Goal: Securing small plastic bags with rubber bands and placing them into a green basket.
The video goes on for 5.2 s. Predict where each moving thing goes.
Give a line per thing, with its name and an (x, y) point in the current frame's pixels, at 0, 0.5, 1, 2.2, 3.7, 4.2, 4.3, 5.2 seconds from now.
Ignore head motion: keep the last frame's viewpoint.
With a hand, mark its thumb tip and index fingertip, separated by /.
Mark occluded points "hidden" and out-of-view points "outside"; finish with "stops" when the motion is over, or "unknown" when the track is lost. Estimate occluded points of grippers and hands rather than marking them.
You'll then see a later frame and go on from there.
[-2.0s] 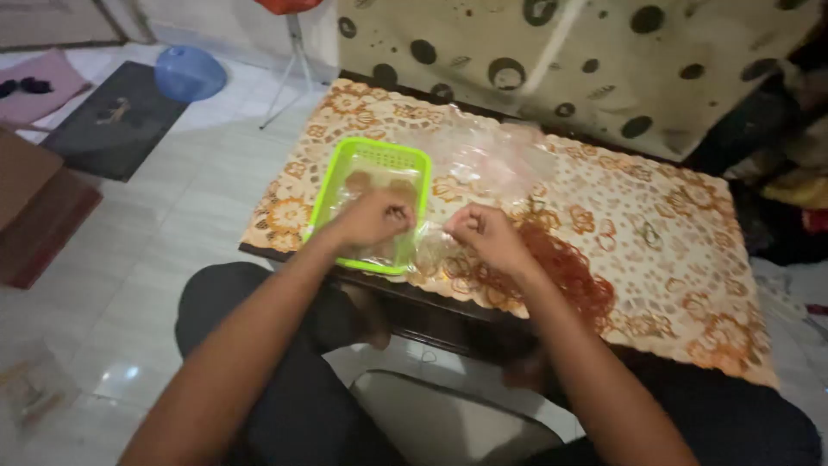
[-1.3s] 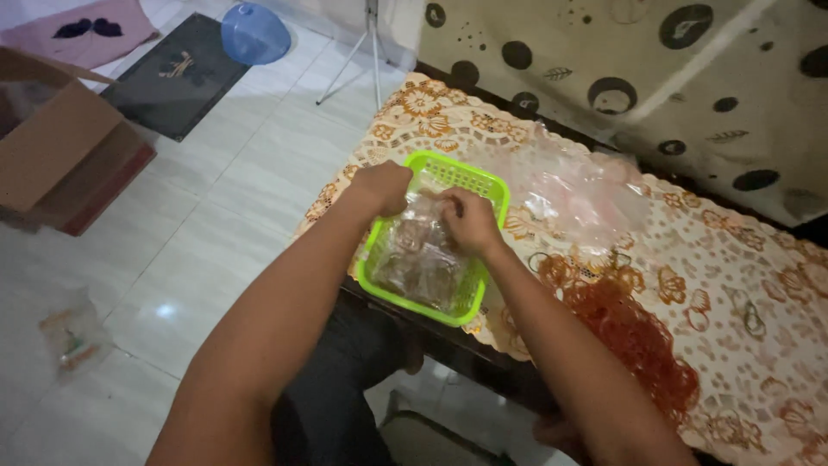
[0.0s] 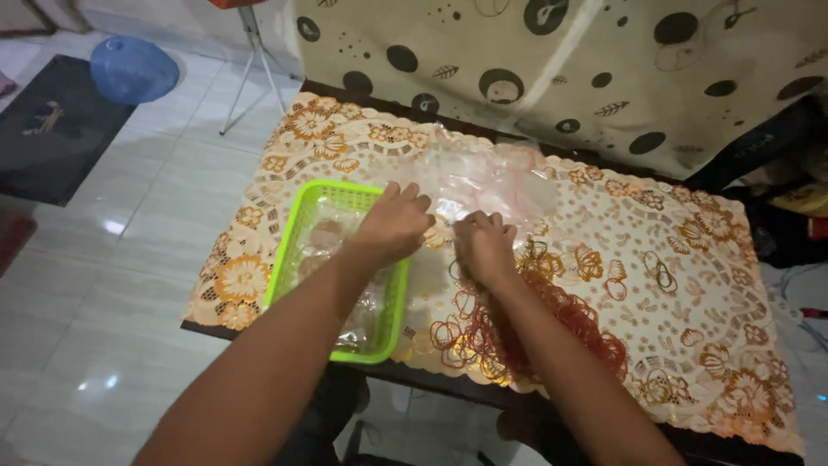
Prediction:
small clear plastic bag: (448, 212) (453, 229) (509, 274) (525, 346) (515, 342) (535, 359) (523, 366) (526, 375)
left hand: (422, 239)/(424, 227) (431, 239)/(437, 221) (514, 257)/(515, 254) (525, 390)/(538, 337) (511, 344)/(492, 335) (534, 397)/(534, 344) (537, 426)/(547, 346) (542, 408)/(540, 344)
right hand: (456, 241)/(455, 231) (468, 239)/(464, 238) (537, 275)/(523, 277) (535, 339)/(526, 337) (517, 351)/(522, 358) (530, 359)/(528, 362) (529, 357)/(530, 362) (558, 373)/(554, 360)

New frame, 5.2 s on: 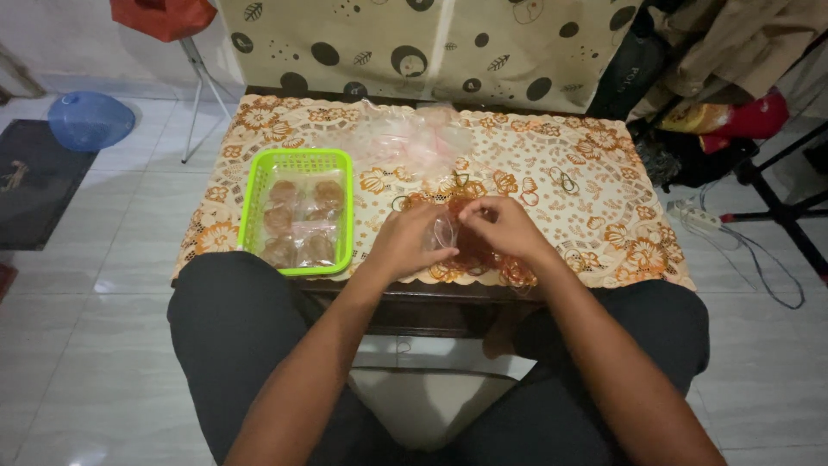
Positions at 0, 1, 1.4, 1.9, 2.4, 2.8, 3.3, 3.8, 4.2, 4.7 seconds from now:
small clear plastic bag: (441, 232) (446, 221) (440, 231) (441, 235) (441, 235) (437, 245) (428, 247) (415, 245) (386, 223) (375, 224)
left hand: (456, 250)/(448, 209) (457, 250)/(440, 201) (451, 248)/(449, 209) (448, 247)/(456, 209) (442, 249)/(450, 205) (442, 256)/(455, 219) (438, 262)/(441, 221) (431, 260)/(432, 231) (409, 234)/(392, 202) (398, 233)/(375, 199)
right hand: (461, 221)/(459, 216) (464, 219)/(458, 214) (458, 229)/(450, 225) (445, 229)/(439, 229) (449, 271)/(433, 243) (442, 277)/(431, 256) (438, 285)/(424, 255) (439, 282)/(417, 238) (462, 241)/(458, 231) (414, 254)/(416, 247)

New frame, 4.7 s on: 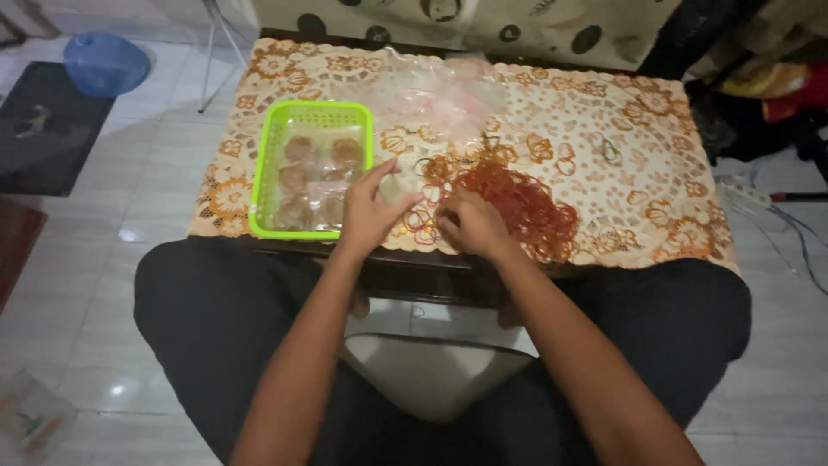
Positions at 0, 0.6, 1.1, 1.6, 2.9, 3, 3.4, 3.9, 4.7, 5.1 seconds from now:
small clear plastic bag: (396, 189) (392, 194) (398, 203) (423, 205) (414, 196) (411, 196) (406, 201) (400, 198) (419, 207) (421, 206)
orange rubber band: hidden hidden (446, 183) (464, 183) hidden hidden hidden hidden hidden hidden
orange rubber band: hidden hidden hidden hidden hidden hidden hidden hidden (465, 184) (441, 189)
left hand: (420, 200)/(397, 161) (413, 213)/(392, 168) (420, 219)/(401, 176) (446, 224)/(420, 184) (438, 206)/(408, 172) (436, 205)/(405, 171) (430, 208)/(400, 173) (424, 211)/(394, 172) (439, 224)/(414, 186) (444, 222)/(415, 185)
right hand: (436, 222)/(438, 215) (418, 204)/(423, 200) (458, 186)/(461, 181) (470, 179)/(467, 173) (471, 184)/(468, 181) (471, 193)/(467, 189) (454, 185)/(455, 180) (446, 190)/(447, 184) (476, 175)/(470, 171) (452, 183)/(443, 173)

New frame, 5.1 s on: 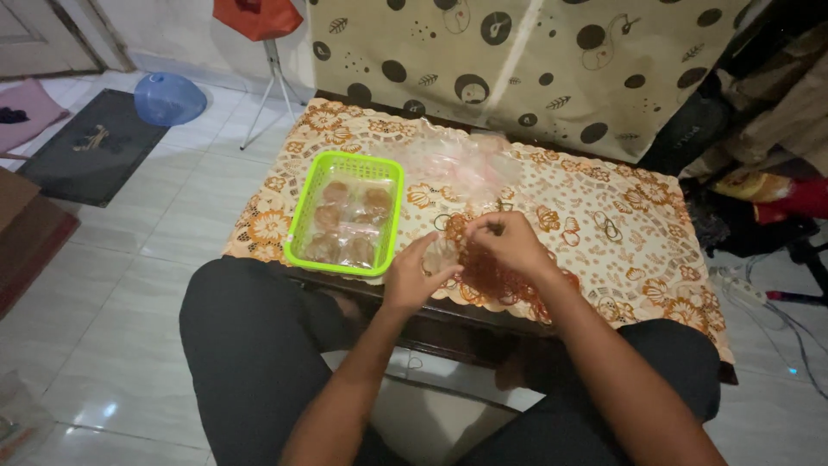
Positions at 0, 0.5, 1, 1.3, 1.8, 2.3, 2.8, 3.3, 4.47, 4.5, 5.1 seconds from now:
small clear plastic bag: (440, 255) (438, 256) (433, 259) (433, 259) (428, 262) (437, 260) (447, 255) (444, 253) (425, 264) (424, 265) (429, 260)
orange rubber band: hidden hidden hidden hidden hidden (487, 226) (459, 241) (449, 248) hidden hidden hidden
left hand: (459, 272)/(437, 236) (457, 271)/(435, 234) (451, 273)/(430, 239) (452, 273)/(431, 239) (446, 274)/(424, 241) (456, 276)/(434, 241) (468, 270)/(444, 238) (455, 266)/(441, 231) (443, 273)/(419, 241) stops
right hand: (471, 238)/(463, 229) (455, 248)/(448, 241) (469, 241)/(469, 238) (463, 241)/(467, 238) (453, 227)/(459, 232) (489, 221)/(493, 218) (465, 239)/(467, 233) (457, 243)/(457, 240) (456, 242)/(458, 240) (456, 242)/(459, 240) (485, 227)/(485, 226)

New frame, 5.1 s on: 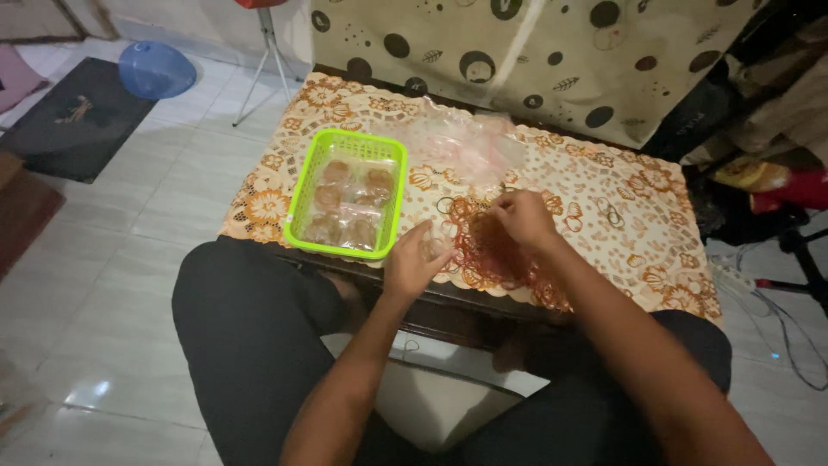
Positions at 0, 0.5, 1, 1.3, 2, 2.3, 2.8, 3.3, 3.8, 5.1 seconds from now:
small clear plastic bag: (435, 243) (439, 247) (444, 241) (446, 240) (435, 244) (434, 243) (433, 245) (440, 238) (457, 232) (430, 241)
orange rubber band: (485, 217) (482, 229) (464, 234) (455, 236) hidden hidden hidden hidden hidden hidden
left hand: (452, 257)/(431, 223) (456, 262)/(435, 226) (462, 258)/(439, 222) (462, 257)/(440, 221) (455, 255)/(430, 222) (456, 255)/(429, 222) (454, 255)/(430, 221) (458, 253)/(435, 219) (483, 246)/(455, 209) (453, 247)/(427, 218)
right hand: (492, 211)/(492, 209) (491, 224)/(489, 220) (472, 230)/(465, 222) (466, 236)/(459, 231) (482, 241)/(480, 236) (472, 241)/(472, 234) (477, 225)/(477, 227) (493, 203)/(486, 199) (483, 207)/(480, 206) (463, 216)/(469, 217)

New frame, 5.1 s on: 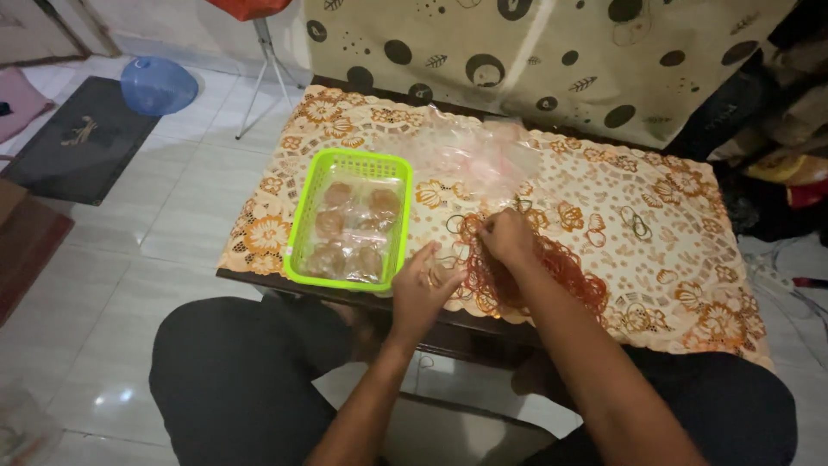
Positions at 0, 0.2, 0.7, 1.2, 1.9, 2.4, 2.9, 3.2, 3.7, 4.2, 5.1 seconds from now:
small clear plastic bag: (442, 269) (441, 267) (439, 274) (458, 277) (473, 275) (465, 276) (439, 270) (441, 270) (441, 271) (442, 270) (451, 268)
orange rubber band: hidden hidden (513, 243) (493, 269) (486, 271) (474, 269) hidden hidden hidden hidden hidden
left hand: (468, 275)/(438, 243) (465, 277)/(437, 242) (463, 280)/(441, 247) (478, 293)/(457, 251) (491, 296)/(471, 253) (480, 292)/(463, 250) (466, 278)/(435, 243) (465, 276)/(435, 243) (464, 279)/(434, 244) (462, 282)/(435, 244) (469, 287)/(447, 246)
right hand: (477, 232)/(484, 232) (480, 229)/(484, 231) (521, 236)/(523, 240) (503, 274)/(501, 264) (496, 267)/(493, 264) (484, 270)/(479, 265) (499, 247)/(502, 242) (476, 234)/(487, 237) (474, 234)/(477, 237) (476, 236)/(485, 237) (498, 254)/(490, 247)

